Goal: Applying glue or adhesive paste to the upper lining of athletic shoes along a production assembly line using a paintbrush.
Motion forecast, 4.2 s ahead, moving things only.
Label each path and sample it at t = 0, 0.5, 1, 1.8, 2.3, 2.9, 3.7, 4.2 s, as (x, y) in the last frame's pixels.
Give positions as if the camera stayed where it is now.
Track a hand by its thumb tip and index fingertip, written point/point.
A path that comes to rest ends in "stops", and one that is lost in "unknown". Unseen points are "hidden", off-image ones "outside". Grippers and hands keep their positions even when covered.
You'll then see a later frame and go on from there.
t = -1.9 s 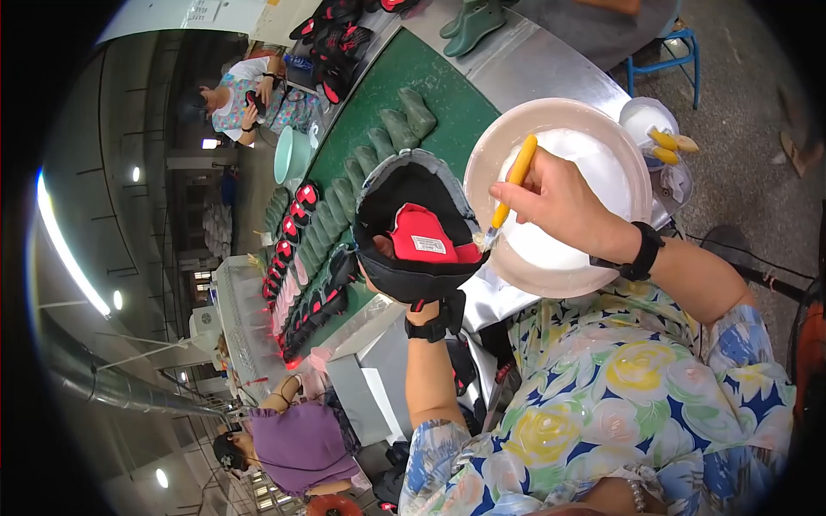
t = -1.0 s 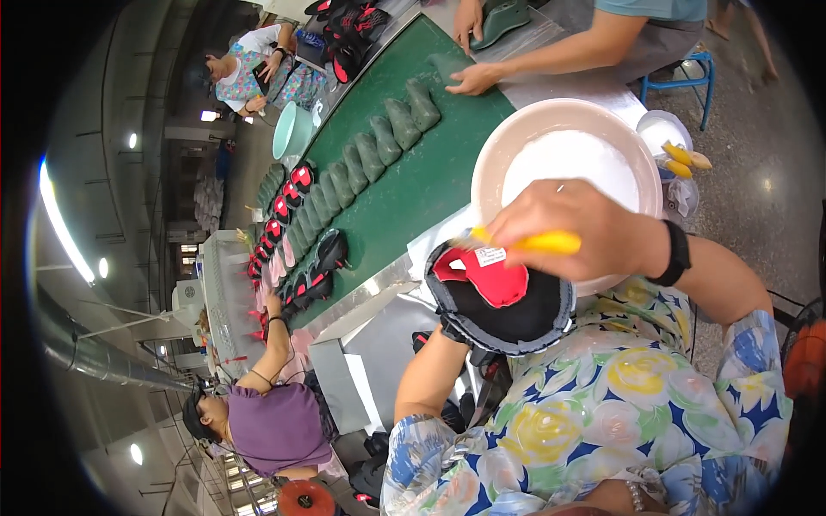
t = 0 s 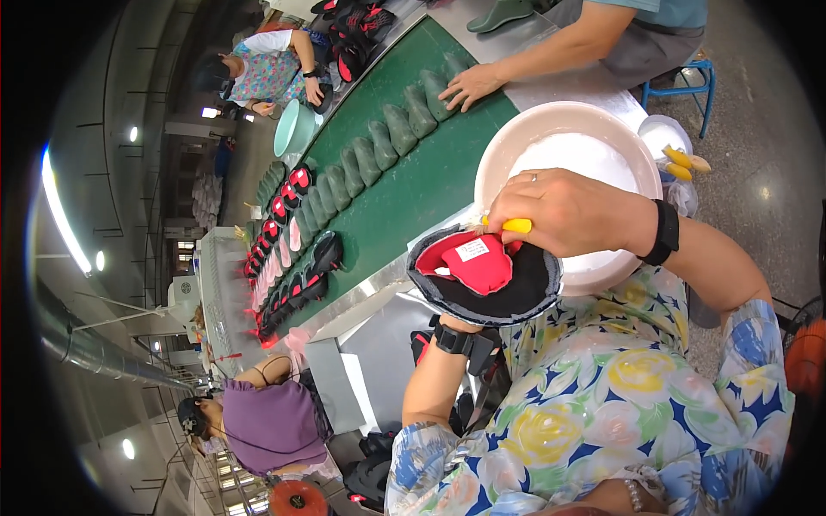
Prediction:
yellow-handled paintbrush: (506, 226) (519, 212) (518, 212) (497, 258) (578, 179) (574, 181) (582, 200) (586, 203)
black and red shoe upper: (484, 272) (497, 266) (486, 277) (422, 247) (338, 247) (329, 266) stops
black and red shoe upper: hidden hidden hidden hidden (449, 360) (449, 360) (434, 358) (431, 337)
left hand: (511, 253)/(510, 231) (463, 249)/(477, 226) (464, 267)/(466, 234) (413, 259)/(398, 238) (346, 260)/(335, 257) (443, 362)/(420, 330) (417, 363)/(408, 360) (436, 368)/(434, 350)
right hand: (510, 244)/(505, 229) (518, 227)/(520, 208) (521, 234)/(516, 217) (513, 261)/(506, 244) (582, 172)/(582, 158) (577, 172)/(576, 167) (586, 195)/(581, 185) (588, 202)/(583, 192)

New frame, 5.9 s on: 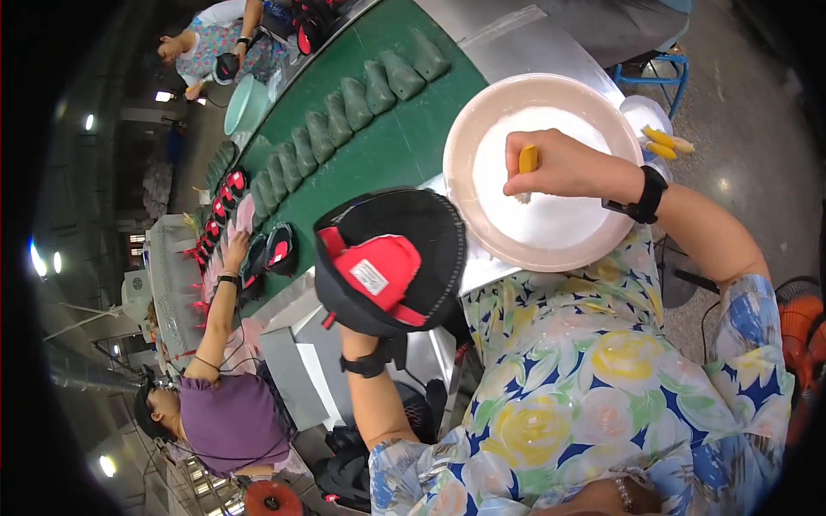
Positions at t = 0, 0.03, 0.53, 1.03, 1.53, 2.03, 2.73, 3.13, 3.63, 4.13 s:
yellow-handled paintbrush: (527, 170) (526, 176) (552, 163) (547, 115) (520, 155) (529, 221) (518, 158) (492, 175) (488, 233) (560, 143)
black and red shoe upper: (390, 261) (384, 261) (404, 242) (433, 180) (422, 161) (462, 249) (460, 254) (458, 253) (387, 215) (282, 232)
left hand: (374, 266)/(367, 244) (369, 266)/(362, 243) (372, 239)/(370, 209) (408, 180)/(405, 145) (369, 188)/(336, 163) (461, 231)/(468, 201) (414, 227)/(436, 199) (401, 224)/(427, 197) (365, 230)/(351, 202) (290, 246)/(285, 243)
right hand: (510, 191)/(519, 176) (510, 200)/(519, 184) (549, 194)/(545, 171) (532, 134)/(541, 117) (508, 156)/(515, 160) (535, 237)/(530, 221) (511, 186)/(512, 165) (498, 197)/(497, 176) (496, 245)/(493, 226) (566, 141)/(563, 129)

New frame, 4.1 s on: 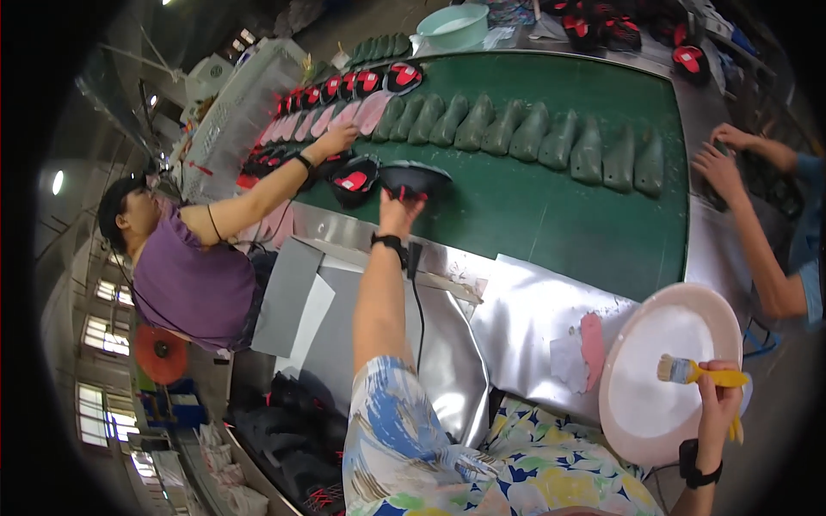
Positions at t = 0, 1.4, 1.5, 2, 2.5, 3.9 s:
yellow-handled paintbrush: (701, 373) (673, 394) (677, 393) (633, 358) (652, 369) (693, 382)
black and red shoe upper: (413, 181) (386, 184) stops
black and red shoe upper: hidden (408, 322) (436, 336) (428, 326) (526, 382) (669, 346)
left hand: (400, 192)/(396, 184) (378, 330)/(367, 308) (401, 343)/(387, 318) (415, 351)/(436, 341) (498, 358)/(496, 286) (642, 329)/(656, 290)
right hand: (705, 376)/(710, 367) (679, 397)/(683, 387) (678, 396)/(682, 387) (631, 363)/(639, 353) (647, 376)/(653, 369) (694, 383)/(685, 376)

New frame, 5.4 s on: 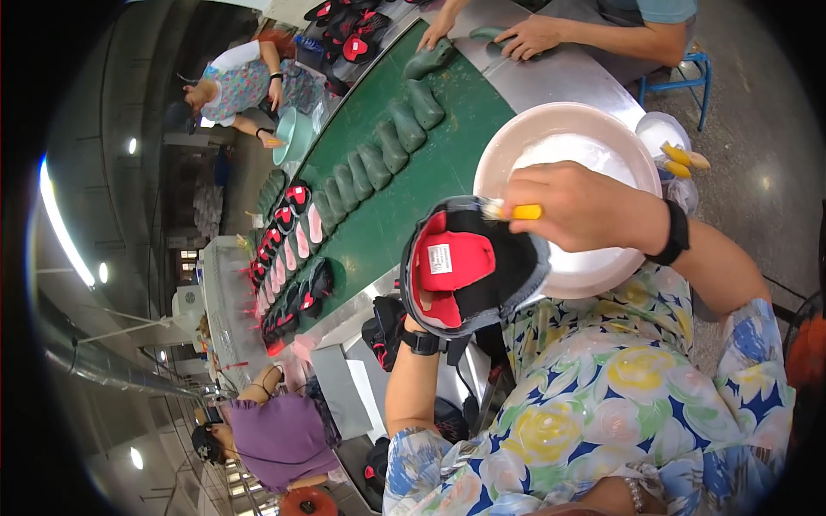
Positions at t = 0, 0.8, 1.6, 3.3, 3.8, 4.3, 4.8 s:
yellow-handled paintbrush: (512, 212) (561, 176) (589, 193) (537, 168) (526, 183) (528, 191) (484, 240)
black and red shoe upper: (474, 266) (338, 258) (319, 268) stops
black and red shoe upper: (386, 328) (386, 328) (380, 354) (446, 213) (442, 204) (438, 199) (504, 292)
left hand: (458, 264)/(451, 227) (342, 271)/(337, 266) (421, 363)/(393, 342) (442, 221)/(405, 194) (427, 221)/(376, 201) (425, 210)/(377, 194) (482, 241)/(497, 220)
right hand: (518, 227)/(517, 212) (569, 179)/(562, 166) (591, 190)/(588, 183) (521, 170)/(530, 172) (510, 184)/(520, 181) (510, 194)/(518, 188) (489, 250)/(487, 236)

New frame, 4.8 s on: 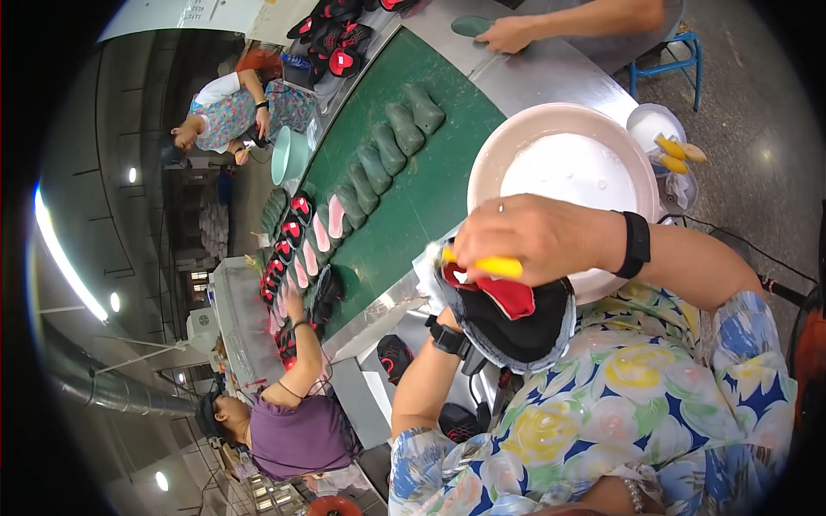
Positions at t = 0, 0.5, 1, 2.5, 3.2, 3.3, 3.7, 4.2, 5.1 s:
yellow-handled paintbrush: (475, 262) (495, 207) (508, 210) (537, 252) (498, 166) (509, 168) (510, 196) (504, 221) (477, 230)
black and red shoe upper: (503, 303) (480, 266) (464, 259) (340, 290) stops
black and red shoe upper: (395, 359) (395, 359) (395, 359) (388, 332) (447, 261) (437, 251) (426, 239) (408, 239) (492, 293)
left hand: (480, 253)/(493, 231) (456, 262)/(462, 234) (444, 261)/(440, 231) (397, 335)/(383, 317) (416, 250)/(394, 220) (412, 243)/(384, 217) (419, 238)/(383, 220) (398, 243)/(360, 227) (499, 242)/(494, 214)
right hand: (481, 270)/(477, 258) (501, 230)/(500, 208) (505, 233)/(499, 216) (543, 257)/(540, 246) (495, 189)/(500, 168) (501, 190)/(512, 170) (496, 196)/(506, 199) (488, 231)/(496, 221) (483, 246)/(480, 234)

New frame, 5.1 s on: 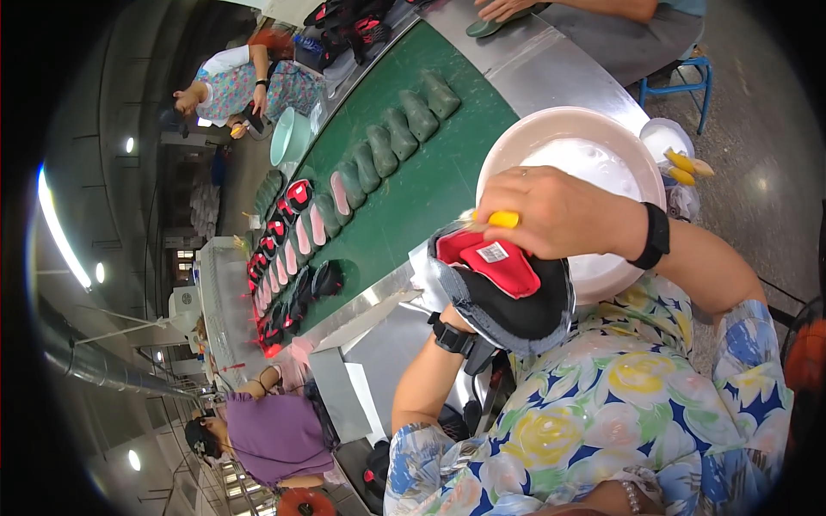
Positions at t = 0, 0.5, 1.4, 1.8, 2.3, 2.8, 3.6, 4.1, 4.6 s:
yellow-handled paintbrush: (493, 219) (503, 212) (532, 231) (527, 205) (475, 208) (543, 168) (553, 177) (559, 222) (533, 252)
black and red shoe upper: (501, 286) (481, 272) (416, 261) (434, 268) (465, 277) (342, 260) (326, 275) stops
black and red shoe upper: hidden hidden hidden hidden hidden (355, 471) (358, 459) (389, 340) (403, 332)
left hand: (507, 237)/(504, 209) (455, 256)/(468, 228) (403, 261)/(374, 241) (433, 256)/(433, 230) (456, 252)/(467, 228) (338, 270)/(334, 264) (396, 458)/(381, 466) (410, 308)/(383, 307) (420, 324)/(409, 311)
right hand: (497, 237)/(496, 223) (510, 233)/(510, 214) (515, 253)/(516, 236) (511, 225)/(513, 208) (475, 222)/(476, 206) (547, 166)/(543, 153) (556, 167)/(552, 160) (563, 222)/(559, 210) (539, 261)/(539, 249)

